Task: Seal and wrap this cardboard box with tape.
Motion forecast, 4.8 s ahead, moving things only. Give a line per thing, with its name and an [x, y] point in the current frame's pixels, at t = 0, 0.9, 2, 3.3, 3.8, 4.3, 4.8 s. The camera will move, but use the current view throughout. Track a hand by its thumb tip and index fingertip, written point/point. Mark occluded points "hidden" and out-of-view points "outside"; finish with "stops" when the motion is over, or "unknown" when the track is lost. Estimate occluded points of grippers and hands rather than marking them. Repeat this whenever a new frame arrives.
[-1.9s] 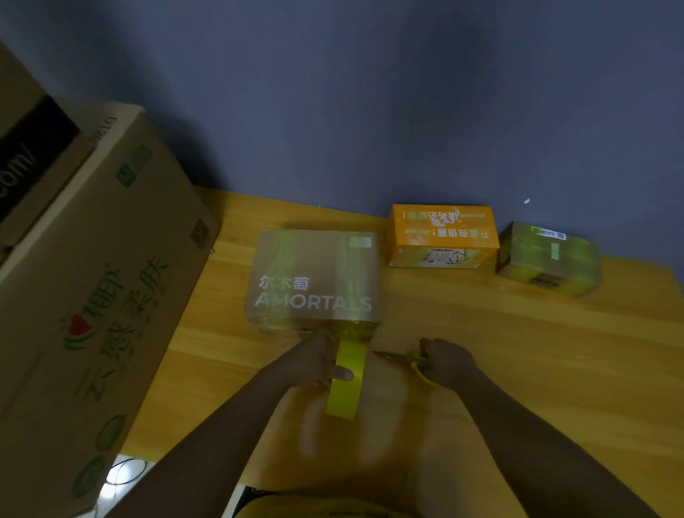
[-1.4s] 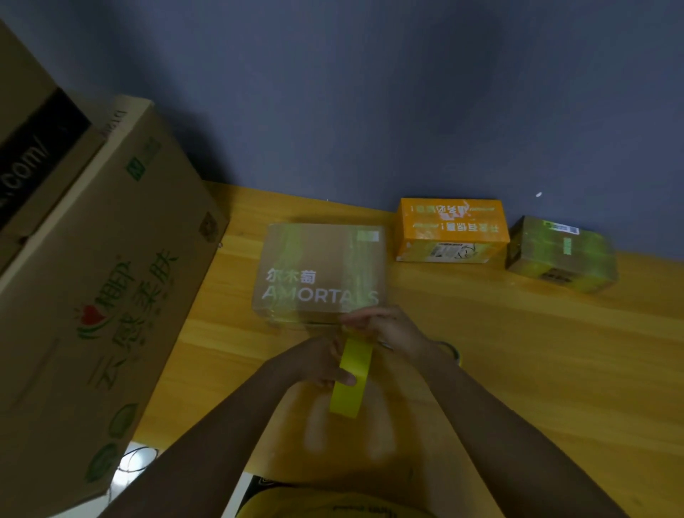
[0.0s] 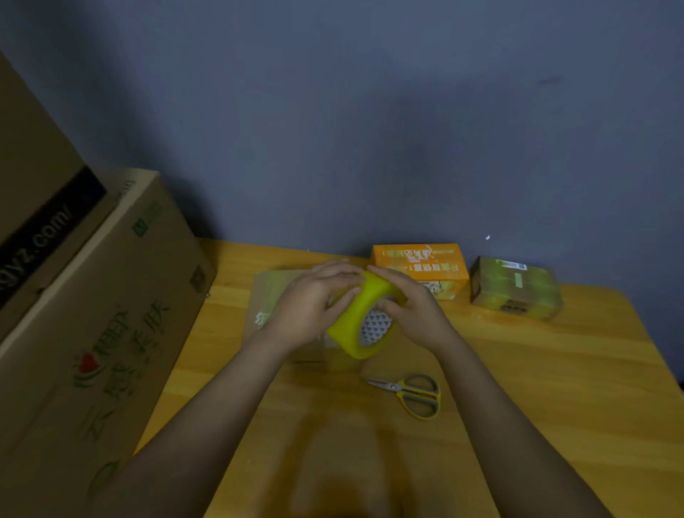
brown AMORTALS cardboard box: [289, 315] [289, 315] [286, 325] [302, 318] [252, 327] stops
yellow tape roll: [364, 315] [311, 328] [360, 345] [365, 306] [302, 285] [328, 301] [349, 308]
left hand: [357, 287]/[363, 276] [305, 271]/[296, 277] [316, 243]/[313, 250] [287, 298]/[284, 297] [251, 243]/[281, 263] [290, 279]/[298, 282] [263, 246]/[265, 255]
right hand: [376, 301]/[368, 266] [319, 297]/[306, 286] [346, 288]/[369, 282] [338, 257]/[335, 260] [268, 248]/[267, 251] [294, 261]/[291, 262] [306, 262]/[314, 271]

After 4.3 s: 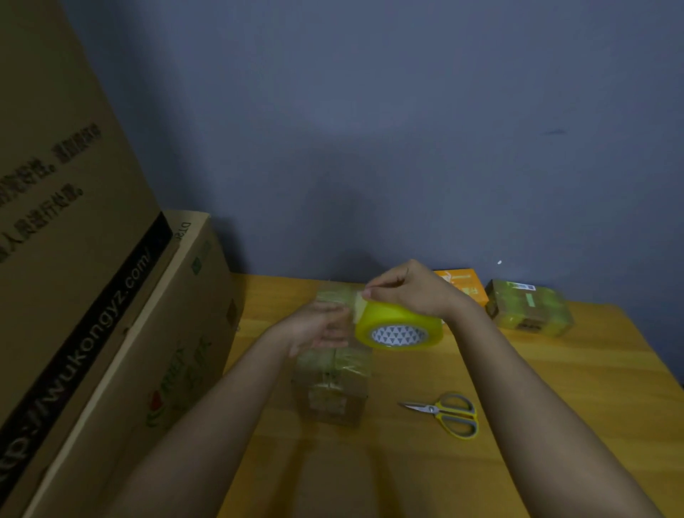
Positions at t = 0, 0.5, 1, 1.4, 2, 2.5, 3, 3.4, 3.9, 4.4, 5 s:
brown AMORTALS cardboard box: [333, 361] [333, 361] [333, 361] [333, 361] [333, 361] [341, 338] [337, 336] [323, 334] [342, 345] [350, 346] [360, 336]
yellow tape roll: [399, 327] [416, 333] [413, 368] [427, 390] [418, 390] [406, 401] [399, 390] [367, 359] [339, 362] [449, 365] [430, 385]
left hand: [351, 309]/[356, 311] [324, 279]/[329, 288] [326, 315]/[323, 324] [296, 328]/[290, 334] [293, 340]/[289, 346] [301, 349]/[298, 349] [380, 377]/[326, 329] [324, 366]/[292, 318] [336, 393]/[308, 344] [333, 400]/[317, 352] [338, 385]/[320, 352]
right hand: [364, 292]/[361, 293] [373, 293]/[377, 300] [393, 343]/[396, 339] [387, 350]/[425, 366] [379, 356]/[404, 370] [376, 363]/[400, 384] [363, 358]/[386, 372] [347, 341]/[362, 353] [314, 345]/[320, 340] [408, 355]/[437, 355] [396, 365]/[426, 375]

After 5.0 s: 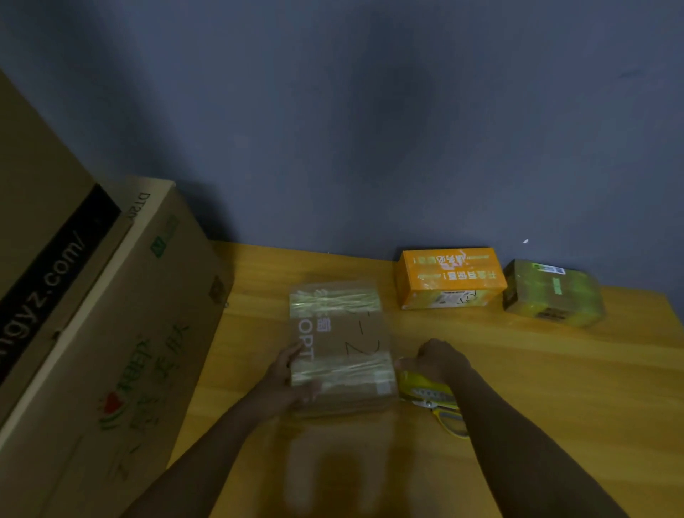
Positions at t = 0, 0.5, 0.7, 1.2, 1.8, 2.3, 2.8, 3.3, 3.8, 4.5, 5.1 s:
brown AMORTALS cardboard box: [341, 346] [348, 343] [347, 339] [310, 353] [298, 355] [305, 349] [314, 340] [357, 337] [312, 332] [327, 346] [332, 346]
yellow tape roll: [427, 386] [431, 368] [421, 357] [332, 349] [321, 355] [409, 379] [392, 393] [437, 387] [331, 344] [321, 369] [416, 343]
left hand: [322, 384]/[307, 342] [318, 367]/[297, 342] [319, 367]/[298, 342] [318, 376]/[307, 309] [294, 389]/[286, 311] [300, 390]/[288, 316] [309, 340]/[275, 306] [342, 330]/[316, 300] [283, 310]/[285, 295] [320, 410]/[300, 331] [322, 401]/[295, 324]
right hand: [391, 360]/[424, 373] [398, 358]/[396, 348] [378, 346]/[376, 335] [293, 341]/[287, 324] [298, 335]/[330, 338] [356, 355]/[400, 356] [350, 360]/[377, 372] [391, 357]/[419, 352] [295, 333]/[296, 318] [299, 349]/[334, 342] [370, 327]/[405, 316]

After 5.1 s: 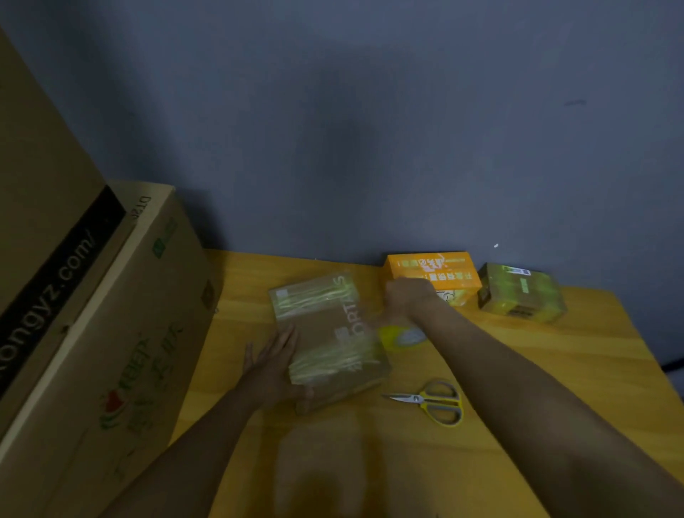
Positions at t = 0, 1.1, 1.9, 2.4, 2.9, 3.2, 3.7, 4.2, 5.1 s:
brown AMORTALS cardboard box: [327, 341] [333, 336] [311, 323] [294, 330] [320, 333] [310, 333] [320, 324] [320, 318] [317, 330]
yellow tape roll: [406, 334] [410, 340] [368, 319] [318, 322] [318, 324] [306, 327] [408, 352] [377, 353] [360, 345]
left hand: [320, 393]/[290, 323] [305, 328]/[272, 336] [273, 331]/[264, 340] [309, 359]/[290, 303] [314, 361]/[300, 309] [298, 367]/[287, 311] [305, 362]/[296, 310] [337, 319]/[286, 296] [302, 320]/[276, 307]
right hand: [363, 322]/[395, 310] [378, 324]/[381, 328] [344, 308]/[338, 284] [293, 297]/[307, 298] [305, 302]/[320, 312] [291, 300]/[316, 313] [373, 333]/[409, 338] [357, 336]/[374, 334] [354, 326]/[363, 342]

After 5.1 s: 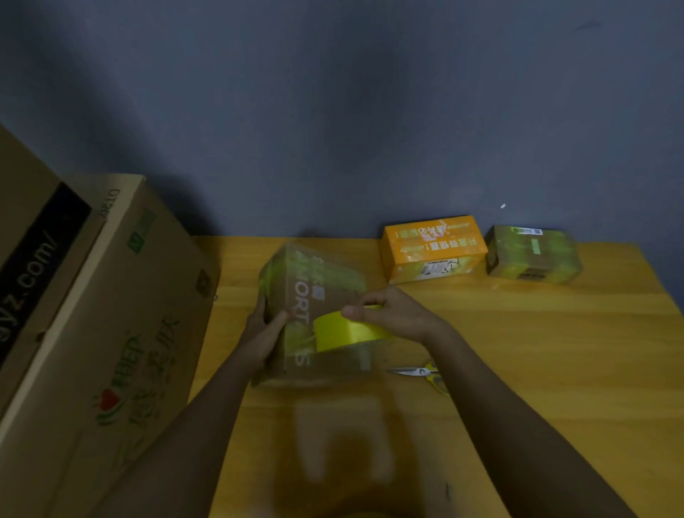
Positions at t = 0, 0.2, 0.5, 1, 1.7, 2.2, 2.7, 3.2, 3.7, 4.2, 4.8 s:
brown AMORTALS cardboard box: [312, 312] [321, 320] [322, 323] [322, 323] [327, 323] [325, 320] [322, 312] [368, 299] [329, 313] [334, 307] [334, 296]
yellow tape roll: [351, 328] [340, 333] [325, 343] [327, 339] [404, 322] [407, 321] [411, 322] [449, 279] [323, 319] [415, 297] [407, 330]
left hand: [295, 304]/[270, 291] [296, 321]/[265, 290] [276, 336]/[286, 306] [295, 330]/[287, 293] [307, 329]/[291, 296] [370, 334]/[359, 284] [388, 354]/[374, 301] [407, 322]/[392, 265] [322, 376]/[321, 295] [323, 365]/[308, 299] [320, 358]/[310, 290]
right hand: [342, 309]/[355, 324] [314, 303]/[360, 308] [301, 316]/[325, 329] [303, 309]/[346, 314] [376, 311]/[416, 313] [408, 307]/[405, 309] [408, 301]/[413, 301] [410, 255]/[441, 255] [306, 312]/[330, 307] [364, 274]/[410, 265] [386, 306]/[410, 325]

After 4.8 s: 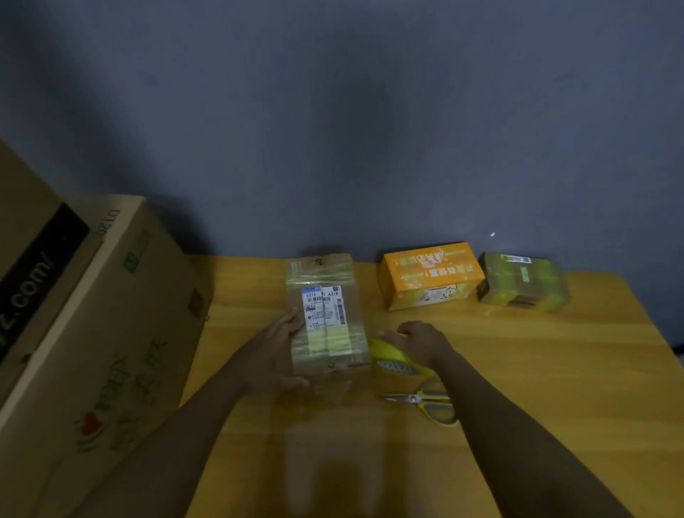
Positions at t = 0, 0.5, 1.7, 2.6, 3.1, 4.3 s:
brown AMORTALS cardboard box: [327, 320] [332, 304] stops
yellow tape roll: [399, 357] [375, 384] [379, 411] [378, 411] [377, 413] [398, 431]
yellow-handled scissors: [427, 401] [427, 401] [422, 401] [406, 348] [405, 357] [430, 377]
left hand: [310, 384]/[303, 313] [339, 314]/[290, 292] [365, 386]/[328, 381] [365, 384]/[325, 363] [368, 384]/[328, 362] [380, 399]/[372, 388]
right hand: [378, 332]/[401, 351] [365, 371]/[364, 372] [429, 404]/[428, 388] [398, 364]/[400, 330] [396, 359]/[399, 344] [397, 431]/[392, 411]

